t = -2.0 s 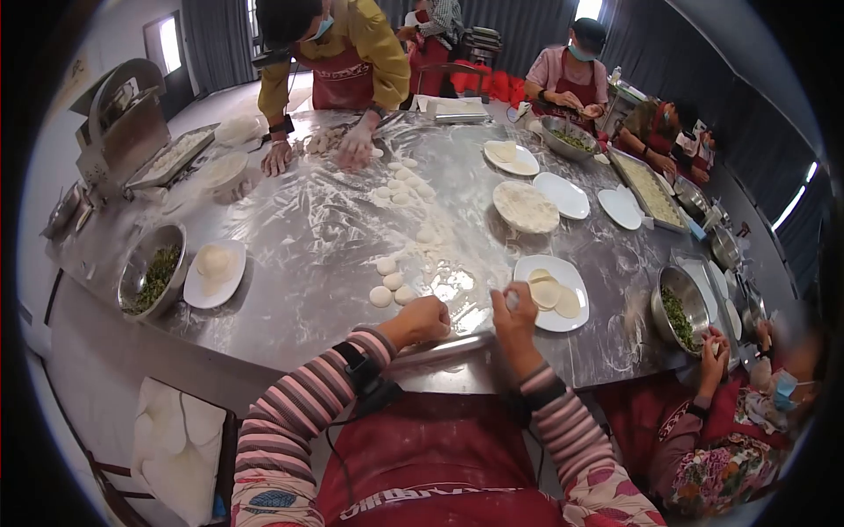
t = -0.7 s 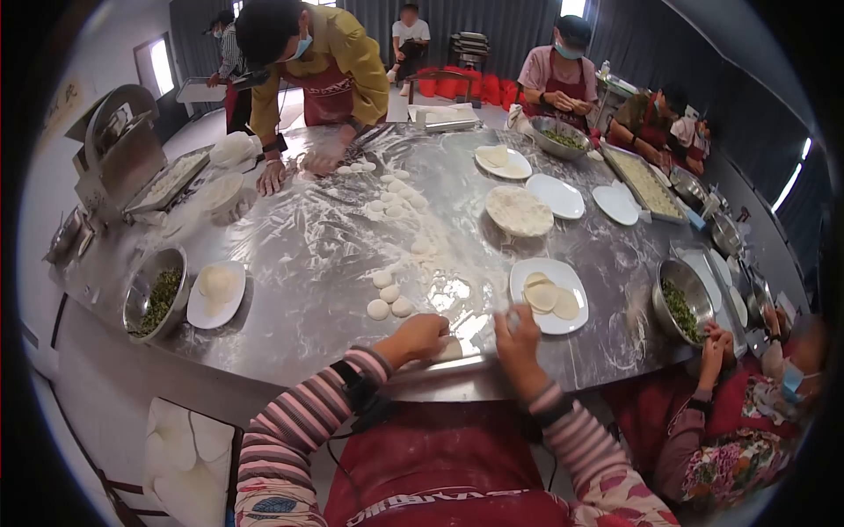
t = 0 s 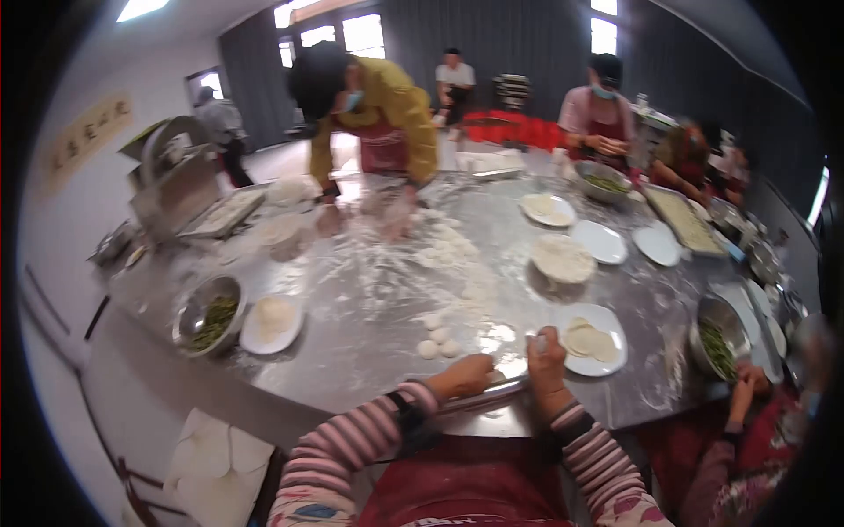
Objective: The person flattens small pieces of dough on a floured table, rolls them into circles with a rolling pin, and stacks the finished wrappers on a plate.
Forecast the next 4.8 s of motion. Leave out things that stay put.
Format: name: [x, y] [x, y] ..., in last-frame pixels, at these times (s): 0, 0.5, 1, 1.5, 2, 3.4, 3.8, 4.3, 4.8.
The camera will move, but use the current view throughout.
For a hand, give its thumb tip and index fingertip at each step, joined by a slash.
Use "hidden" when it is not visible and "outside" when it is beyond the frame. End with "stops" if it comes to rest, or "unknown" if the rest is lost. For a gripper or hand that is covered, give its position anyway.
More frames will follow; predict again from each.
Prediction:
metal rolling pin with handle: [491, 393] [491, 391] [491, 386] [493, 388] [492, 388] [491, 418] [483, 422] [494, 400] [498, 400]
dough piece / round wrapper: [497, 377] hidden hidden hidden hidden [603, 324] [603, 324] [603, 324] hidden
dough piece / round wrapper: [433, 321] [433, 321] [433, 321] [433, 321] [433, 321] [433, 321] [439, 322] [490, 384] hidden
left hand: [495, 378]/[488, 377] [500, 379]/[494, 375] [498, 371]/[497, 370] [497, 374]/[495, 372] [495, 374]/[494, 372] [443, 299]/[441, 296] [442, 320]/[431, 317] [492, 378]/[490, 376] [491, 381]/[487, 378]
right hand: [531, 342]/[540, 338] [530, 337]/[538, 333] [525, 332]/[535, 329] [528, 338]/[538, 335] [528, 338]/[538, 334] [543, 392]/[557, 388] [545, 390]/[556, 390] [535, 359]/[544, 359] [543, 351]/[552, 343]

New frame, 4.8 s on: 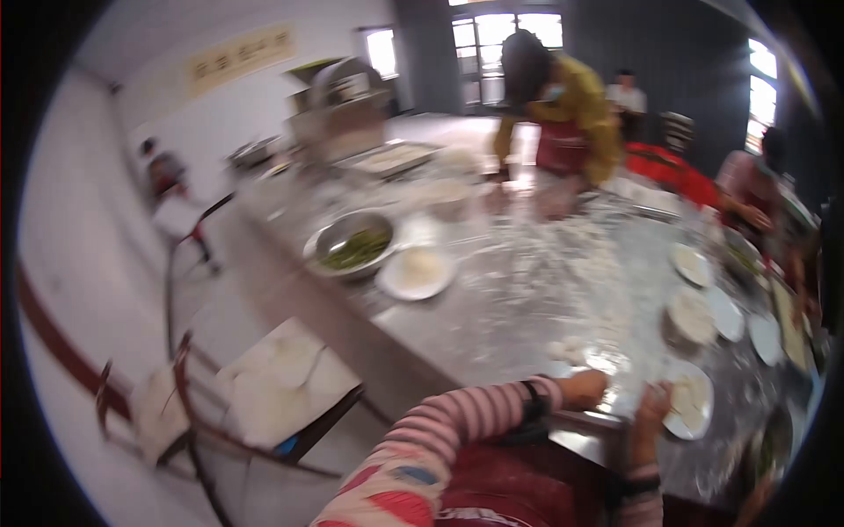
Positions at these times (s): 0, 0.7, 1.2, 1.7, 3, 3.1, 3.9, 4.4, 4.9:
metal rolling pin with handle: [591, 422] [589, 425] [588, 421] [596, 427] [587, 423] [591, 417] [597, 405] [597, 407] [599, 412]
right hand: [649, 393]/[658, 388] [652, 388]/[657, 388] [657, 388]/[661, 389] [678, 429]/[667, 426] [643, 407]/[651, 410] [646, 400]/[654, 402] [647, 380]/[656, 381] [647, 383]/[656, 384] [648, 391]/[656, 391]

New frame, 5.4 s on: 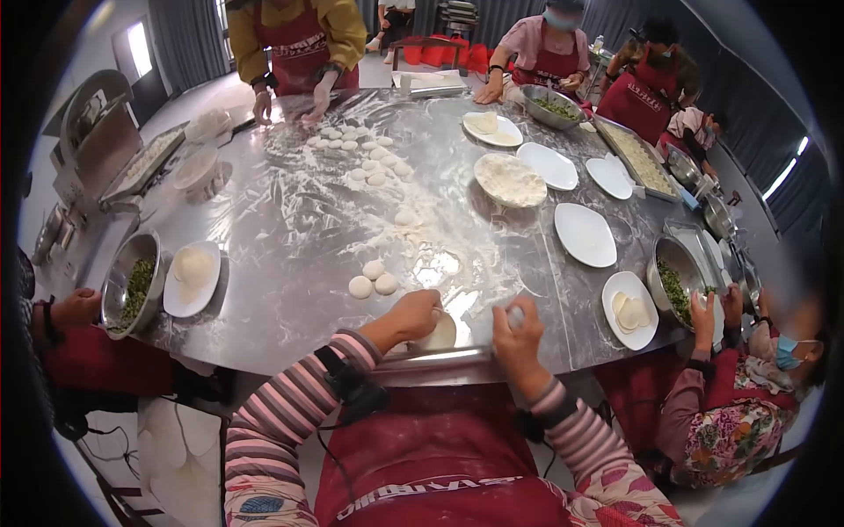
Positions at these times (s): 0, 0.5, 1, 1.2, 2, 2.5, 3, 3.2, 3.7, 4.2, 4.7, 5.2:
metal rolling pin with handle: [438, 360] [454, 365] [462, 350] [462, 350] [462, 350] [462, 350] [462, 350] [448, 350] [435, 356] [444, 351] [436, 355] [441, 367]
dough piece / round wrapper: [439, 332] [439, 338] [437, 327] [436, 327] [427, 312] [560, 279] stops
dough piece / round wrapper: hidden hidden hidden hidden [453, 259] [454, 262] [455, 264] [449, 320] [436, 321] [437, 325] [439, 329] [441, 337]
white square plate: [584, 235] [584, 235] [584, 235] [588, 235] [550, 270] stops
left hand: [436, 315]/[435, 312] [438, 326]/[432, 322] [440, 312]/[435, 308] [439, 310]/[433, 307] [435, 307]/[428, 305] [490, 224]/[483, 229] [454, 267]/[448, 254] [451, 308]/[447, 298] [431, 315]/[430, 309] [445, 323]/[445, 318] [435, 322]/[433, 317] [437, 329]/[433, 323]
right hand: [493, 307]/[507, 305] [495, 317]/[510, 314] [536, 294]/[539, 284] [580, 268]/[584, 258] [549, 320]/[552, 306] [515, 350]/[520, 331] [509, 332]/[531, 303] [498, 301]/[507, 286] [494, 301]/[501, 306] [488, 288]/[496, 286] [488, 298]/[498, 294] [495, 311]/[503, 312]

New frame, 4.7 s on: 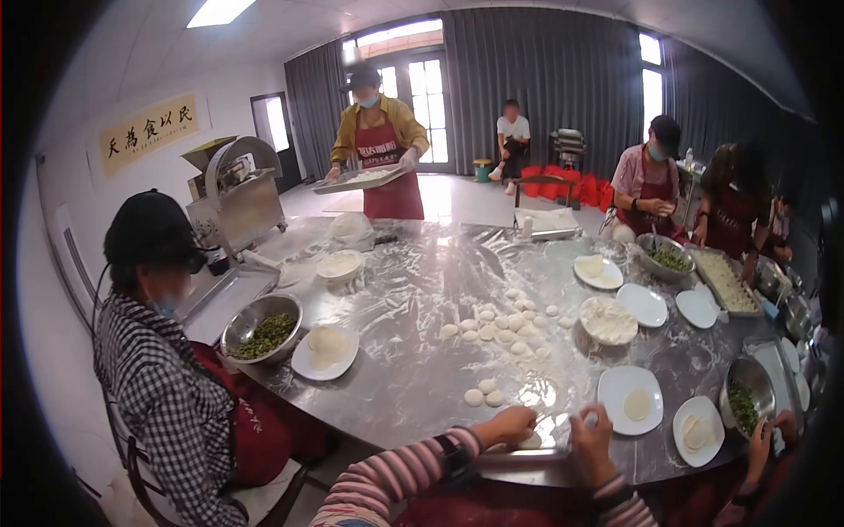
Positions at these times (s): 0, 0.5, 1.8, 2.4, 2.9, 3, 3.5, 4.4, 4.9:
metal rolling pin with handle: [525, 456] [526, 465] [524, 461] [532, 444] [530, 438] [531, 439] [530, 446] [530, 436] [547, 465]
dough piece / round wrapper: [530, 440] [530, 446] [536, 443] [542, 434] [539, 427] [539, 429] [537, 437] [589, 418] [617, 406]
left hand: [529, 433]/[528, 430] [530, 439]/[527, 435] [531, 436]/[529, 433] [538, 433]/[537, 432] [539, 427]/[536, 427] [538, 427]/[535, 426] [536, 428]/[534, 427] [531, 428]/[525, 428] [603, 381]/[600, 383]
right hand: [575, 418]/[583, 415] [579, 428]/[585, 430] [579, 420]/[587, 422] [573, 402]/[583, 405] [570, 395]/[579, 396] [571, 398]/[581, 399] [573, 409]/[584, 411] [567, 394]/[577, 392] [579, 437]/[589, 438]

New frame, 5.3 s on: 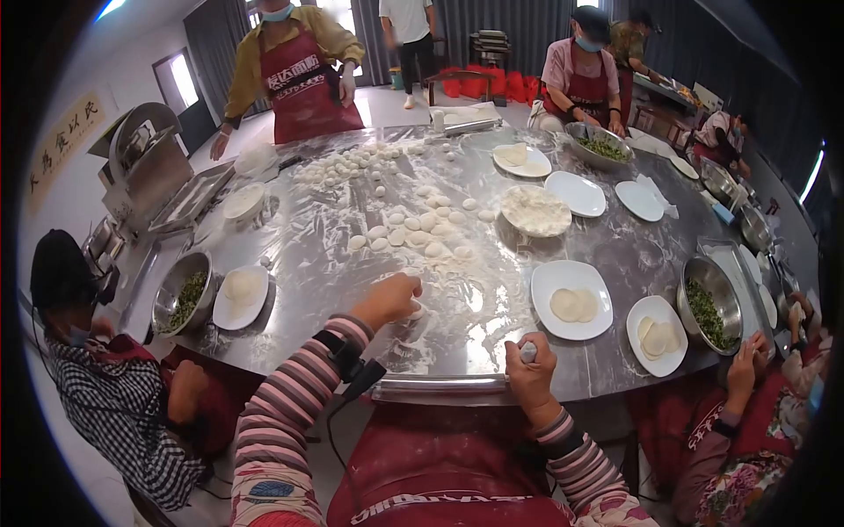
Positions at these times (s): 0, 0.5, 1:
metal rolling pin with handle: [446, 385] [447, 386] [455, 365]
small dough piece: [413, 310] [453, 340] hidden
left hand: [416, 305]/[416, 294] [452, 335]/[450, 325] [459, 350]/[457, 346]
right hand: [508, 344]/[521, 347] [511, 346]/[522, 350] [488, 309]/[500, 312]

